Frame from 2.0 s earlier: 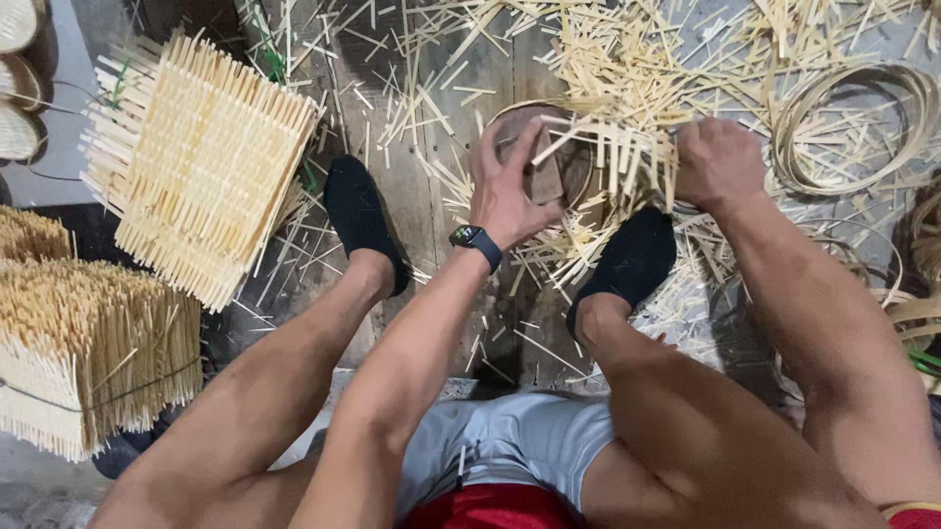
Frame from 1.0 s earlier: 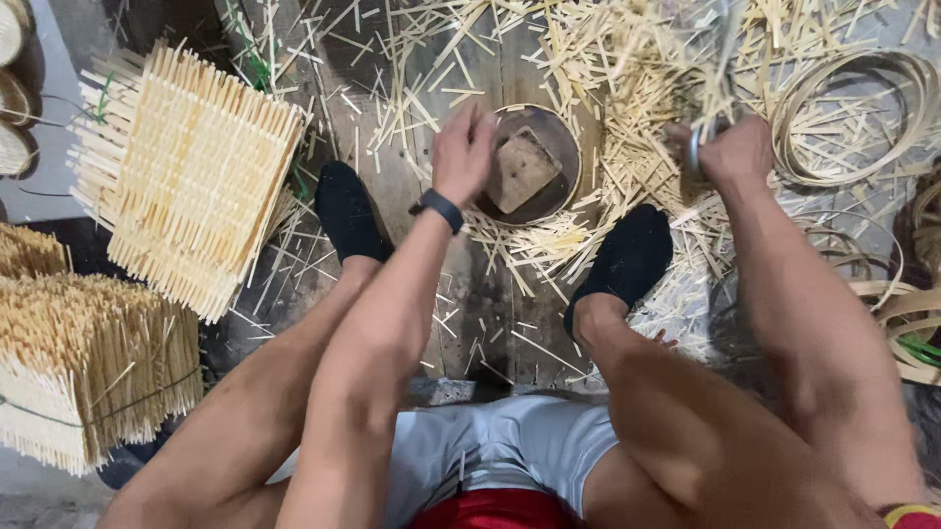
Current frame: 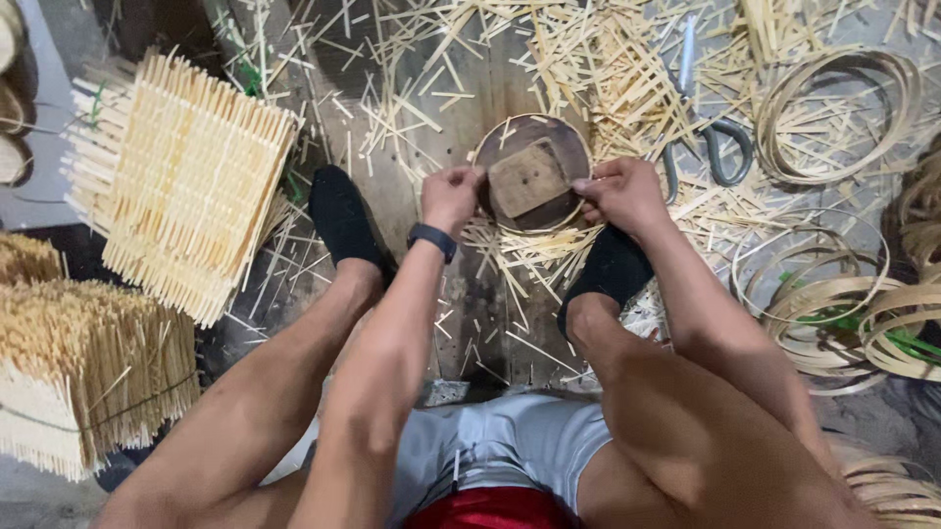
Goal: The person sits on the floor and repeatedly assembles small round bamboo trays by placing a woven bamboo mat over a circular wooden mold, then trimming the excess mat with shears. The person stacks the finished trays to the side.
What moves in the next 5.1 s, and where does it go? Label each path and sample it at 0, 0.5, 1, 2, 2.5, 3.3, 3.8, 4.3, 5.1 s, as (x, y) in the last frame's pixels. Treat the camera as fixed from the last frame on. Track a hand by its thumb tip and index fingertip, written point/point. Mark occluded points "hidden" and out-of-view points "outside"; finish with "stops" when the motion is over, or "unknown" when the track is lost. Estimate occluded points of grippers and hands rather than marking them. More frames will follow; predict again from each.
round wooden mold with block handle: (531, 173) (531, 162) (520, 160) (611, 171) (604, 177) (522, 147) (505, 141) (505, 141) hidden
small round bamboo tray: (531, 173) (530, 164) (512, 155) (469, 117) hidden hidden hidden hidden hidden
woven bamboo mat for a round tray: (196, 182) (196, 182) (196, 182) (196, 182) (196, 182) (196, 182) (140, 201) (135, 202) (514, 162)
left hand: (479, 165)/(472, 169) (485, 187)/(491, 181) (481, 187)/(479, 173) (496, 182)/(504, 150) unknown
right hand: (579, 181)/(592, 180) (579, 191)/(581, 194) (577, 182)/(590, 159) (650, 192)/(628, 159) (639, 191)/(621, 156) (582, 134)/(545, 132) (586, 159)/(575, 167) (596, 159)/(581, 167) (573, 160)/(580, 133)

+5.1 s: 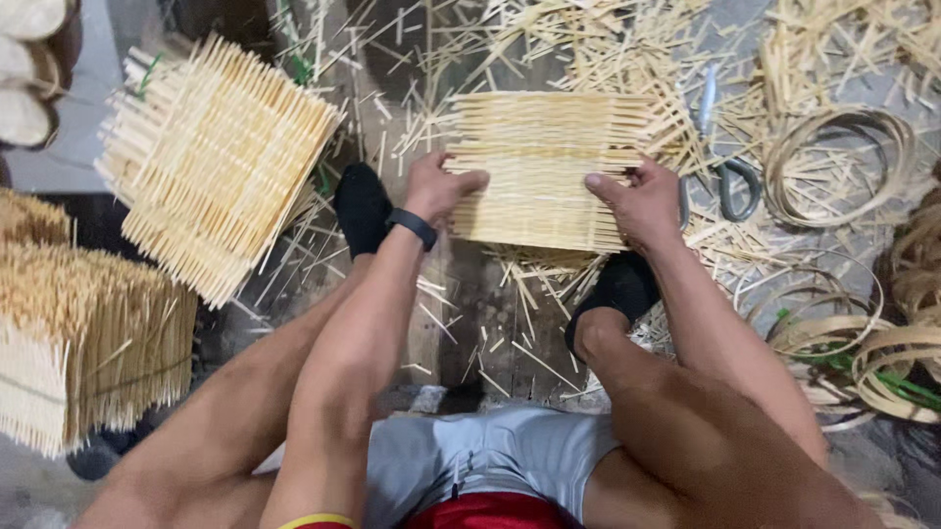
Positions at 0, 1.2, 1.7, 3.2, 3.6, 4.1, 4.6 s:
woven bamboo mat for a round tray: (544, 169) (557, 175) (557, 175) (557, 175) (557, 175) (582, 137) (549, 171)
thin bamboo rim hoop: hidden (849, 194) (623, 253) (547, 174) (548, 180) (570, 159) (550, 168)
left hand: (487, 177)/(461, 154) (543, 103)/(548, 70) (540, 128)/(529, 175) (488, 169)/(479, 152) (489, 173)/(481, 161) (553, 104)/(556, 94) (554, 99)/(544, 114)
right hand: (590, 181)/(597, 157) (911, 212)/(908, 200) (745, 126)/(744, 194) (605, 165)/(618, 153) (603, 170)/(610, 163) (521, 224)/(528, 156) (569, 96)/(581, 130)

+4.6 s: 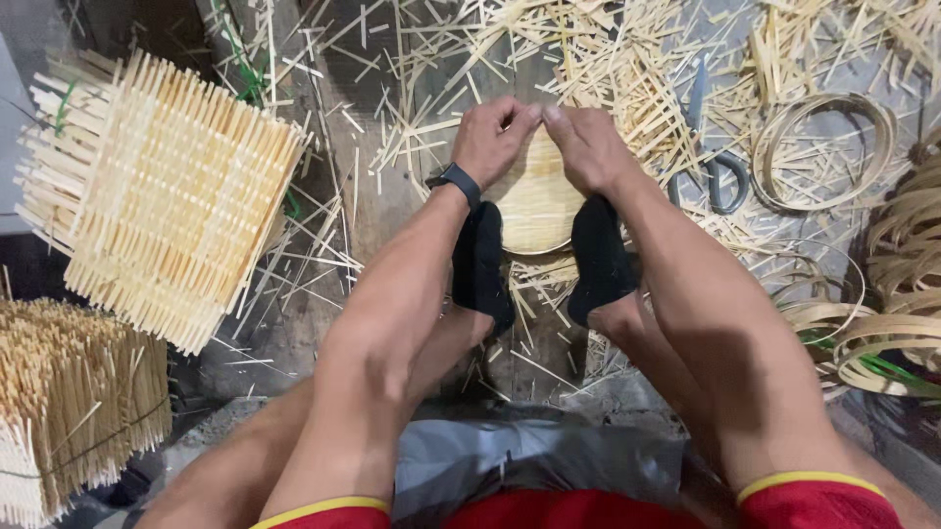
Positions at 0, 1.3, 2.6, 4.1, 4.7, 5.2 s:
large metal shears: (698, 144) (691, 167) (630, 163) (639, 162) (630, 161) (622, 157)
round wooden mold with block handle: hidden (539, 163) (558, 178) (551, 177) (560, 185) (557, 183)
woven bamboo mat for a round tray: (535, 188) (543, 161) (562, 175) stops
thin bamboo rim hoop: (535, 184) (537, 163) (558, 178) stops
left hand: (535, 115)/(524, 128) (554, 219)/(541, 141) (579, 215)/(544, 144) (578, 216)/(560, 145) (561, 228)/(570, 144) (567, 223)/(542, 147)
right hand: (551, 111)/(563, 143) (683, 193)/(674, 187) (638, 191)/(668, 169) (654, 179)/(677, 169) (646, 187)/(677, 168) (642, 183)/(673, 157)

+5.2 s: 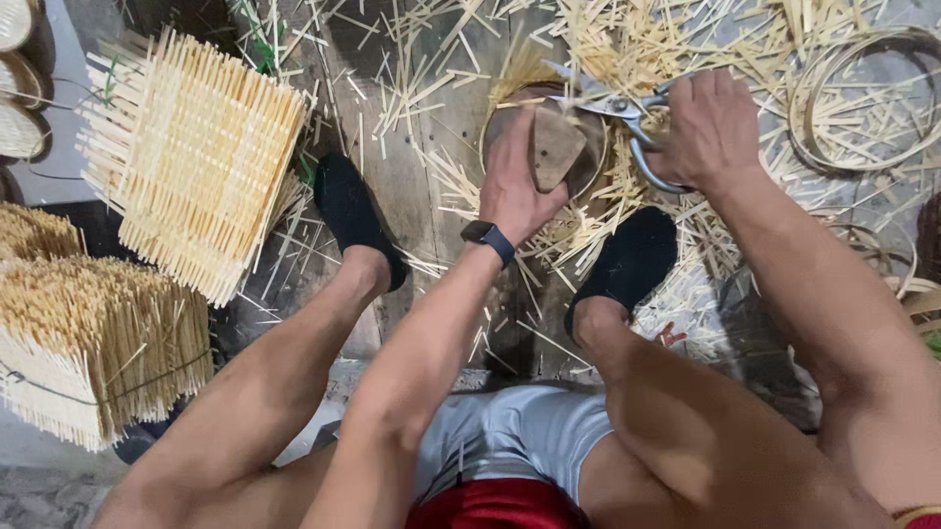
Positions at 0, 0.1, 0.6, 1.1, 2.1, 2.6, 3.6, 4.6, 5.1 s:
large metal shears: (625, 112) (636, 114) (649, 116) (642, 115) (747, 80) (738, 86) outside (754, 221) outside
round wooden mold with block handle: (544, 144) (535, 142) (532, 142) (543, 144) (544, 152) (536, 153) (245, 139) (480, 170) (542, 150)
woven bamboo mat for a round tray: (543, 143) (535, 141) (532, 142) (543, 144) (544, 152) (539, 142) (226, 145) (473, 163) (542, 148)
thin bamboo rim hoop: (543, 143) (535, 141) (532, 142) (543, 144) (544, 152) (539, 142) (226, 145) (473, 163) (542, 148)
left hand: (557, 187)/(524, 105) (546, 187)/(528, 104) (562, 186)/(552, 112) (553, 194)/(568, 116) (504, 112)/(485, 92) (506, 123)/(494, 106) (133, 149)/(116, 111) (437, 148)/(425, 115) (507, 108)/(506, 87)
right hand: (657, 140)/(695, 110) (660, 140)/(702, 124) (671, 137)/(704, 114) (655, 148)/(703, 110) (730, 117)/(775, 101) (714, 157)/(751, 128) (886, 361)/(896, 356) (744, 230)/(758, 214) (816, 6)/(843, 19)

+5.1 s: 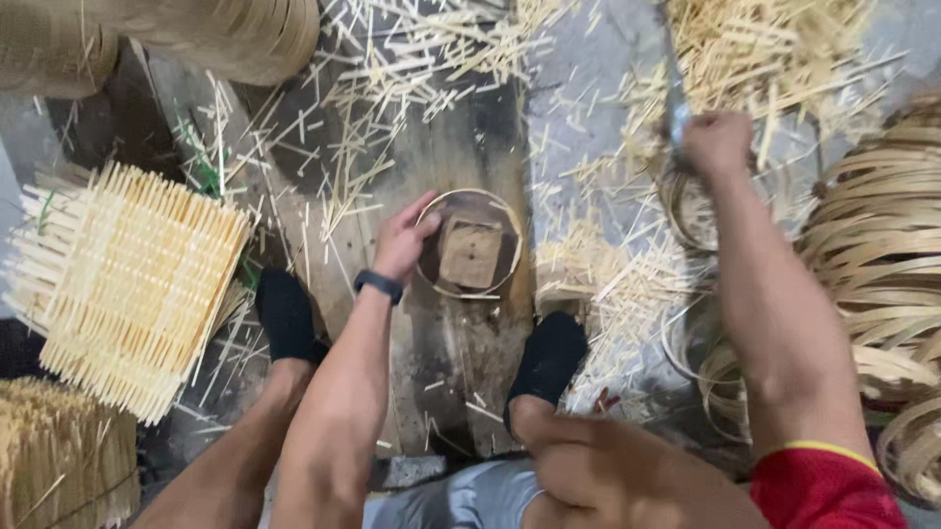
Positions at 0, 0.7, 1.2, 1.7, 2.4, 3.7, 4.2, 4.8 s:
large metal shears: (676, 106) (606, 132) stops
round wooden mold with block handle: (469, 245) (498, 224) (496, 229) (492, 222) (487, 247) (602, 200) (601, 201) hidden
woven bamboo mat for a round tray: (469, 244) (498, 224) (496, 229) (492, 222) (480, 237) hidden hidden hidden
thin bamboo rim hoop: (469, 244) (498, 224) (496, 229) (492, 222) (480, 237) hidden hidden hidden
tall stack of bamboo trays: (228, 35) (228, 35) (228, 35) (228, 35) (228, 35) (228, 35) (228, 35) outside
left hand: (435, 213)/(432, 195) (466, 169)/(463, 165) (454, 242)/(448, 241) (470, 261)/(473, 258) (449, 219)/(455, 225) unknown
right hand: (662, 130)/(682, 138) (536, 204)/(541, 204) (537, 242)/(542, 247) (528, 246)/(534, 246) (479, 283)/(500, 221) (584, 213)/(630, 167) (582, 211)/(624, 144) (363, 40)/outside

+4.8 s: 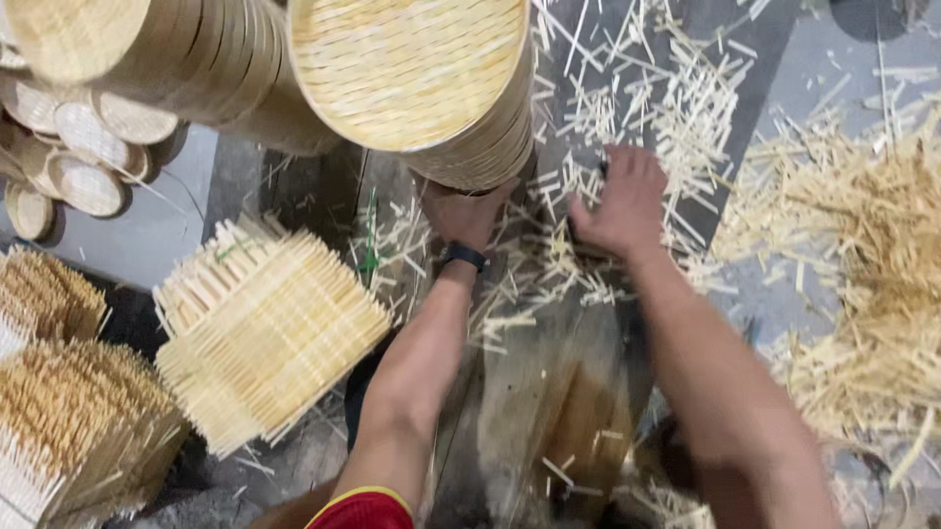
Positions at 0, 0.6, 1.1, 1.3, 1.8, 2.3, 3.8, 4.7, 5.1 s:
tall stack of bamboo trays: (426, 85) outside outside outside outside hidden hidden hidden hidden
tall stack of bamboo trays: (176, 62) (176, 62) (176, 62) (176, 62) (176, 62) (176, 62) (193, 7) (212, 292) (212, 292)
square woven bamboo mat: (279, 341) (279, 341) (279, 341) (279, 341) (279, 341) (279, 341) (279, 341) (326, 296) (309, 347)
left hand: (515, 179)/(425, 153) outside outside/(378, 3) outside outside (480, 121)/(427, 130) (357, 107)/(287, 142) (342, 348)/(330, 331) (407, 338)/(379, 291)
right hand: (571, 202)/(609, 152) (571, 196)/(595, 156) (588, 208)/(608, 171) (595, 217)/(615, 181) (601, 221)/(618, 183) (593, 217)/(618, 179) (582, 197)/(605, 158) (850, 516)/(910, 475) (748, 426)/(844, 428)

